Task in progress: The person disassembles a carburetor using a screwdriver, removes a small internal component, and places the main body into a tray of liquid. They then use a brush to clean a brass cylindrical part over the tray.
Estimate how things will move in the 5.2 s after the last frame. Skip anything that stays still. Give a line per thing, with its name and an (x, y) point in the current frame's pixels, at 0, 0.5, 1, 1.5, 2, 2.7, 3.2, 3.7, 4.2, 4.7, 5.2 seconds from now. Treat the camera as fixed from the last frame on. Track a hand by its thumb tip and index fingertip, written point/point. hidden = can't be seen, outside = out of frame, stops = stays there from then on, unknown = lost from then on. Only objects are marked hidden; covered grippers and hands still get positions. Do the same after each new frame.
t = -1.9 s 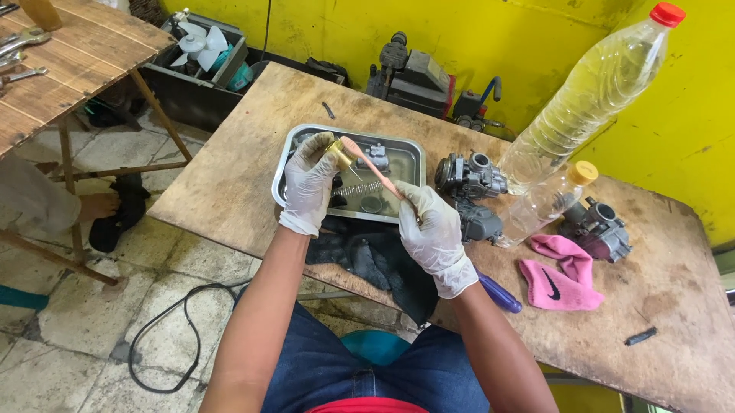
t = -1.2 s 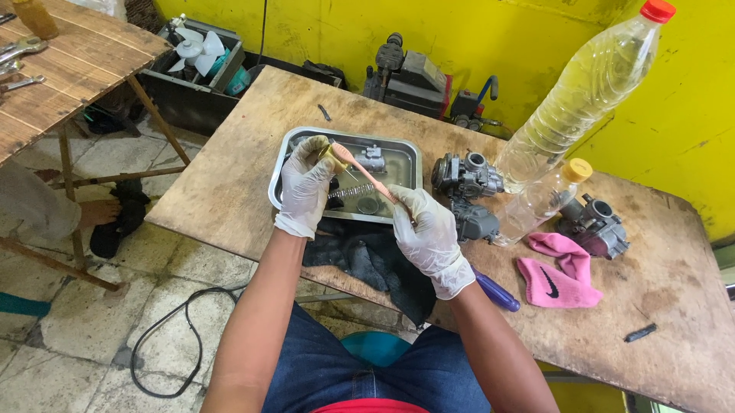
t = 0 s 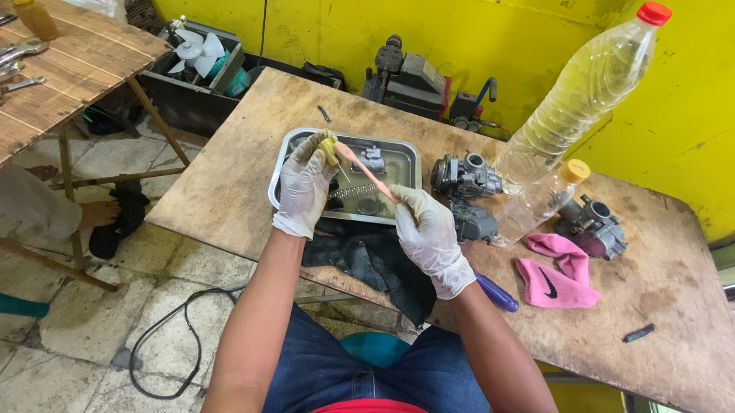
pink toothbrush: (369, 174) (368, 178) (364, 180) (365, 179) (364, 180) (367, 176) (371, 174) (366, 176) (365, 179) (357, 184) (358, 184)
brass cylindrical slide with needle: (330, 151) (327, 152) (326, 158) (329, 160) (326, 156) (333, 161) (338, 159) (330, 155) (324, 157) (315, 161) (320, 165)
left hand: (320, 150)/(321, 133) (319, 151)/(318, 134) (322, 156)/(322, 143) (323, 158)/(324, 148) (322, 150)/(324, 138) (327, 150)/(335, 138) (331, 155)/(338, 134) (326, 152)/(329, 136) (323, 149)/(325, 139) (313, 151)/(320, 147) (317, 152)/(323, 150)

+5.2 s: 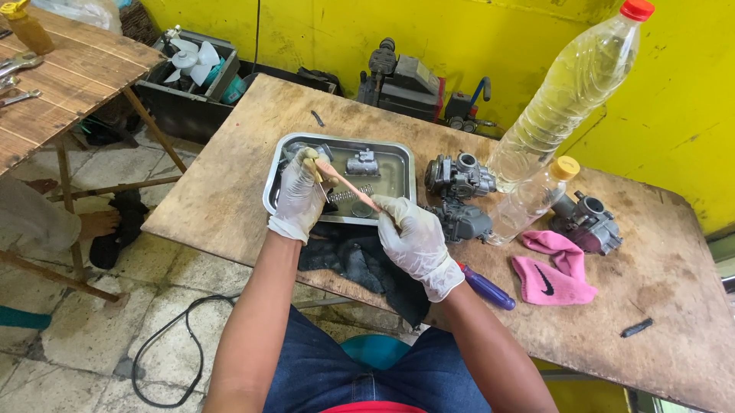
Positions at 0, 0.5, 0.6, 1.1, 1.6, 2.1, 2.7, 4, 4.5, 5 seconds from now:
left hand: (309, 157)/(315, 154) (305, 154)/(311, 156) (312, 157)/(320, 158) (302, 153)/(307, 156) (300, 158)/(317, 153) (295, 159)/(317, 163) (290, 161)/(320, 167) (272, 152)/(328, 180) (275, 151)/(337, 181) (273, 150)/(326, 180)

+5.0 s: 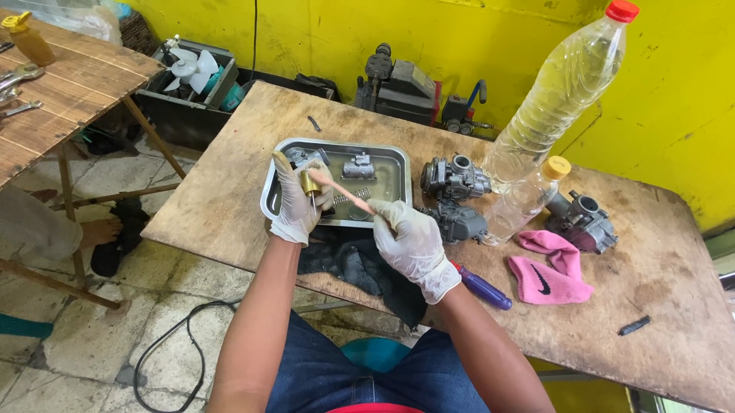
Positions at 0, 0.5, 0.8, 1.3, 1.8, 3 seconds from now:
pink toothbrush: (346, 193) (349, 190) (350, 189) (356, 184) stops
brass cylindrical slide with needle: (309, 182) (311, 182) (316, 180) (325, 172) (331, 171) (319, 166)
left hand: (270, 155)/(322, 184) (273, 151)/(334, 168) (276, 148)/(336, 149) (316, 156)/(331, 143) (332, 179)/(346, 150) (306, 143)/(335, 158)
right hand: (380, 217)/(370, 210) (382, 216)/(374, 207) (383, 216)/(374, 206) (386, 210)/(378, 199) stops

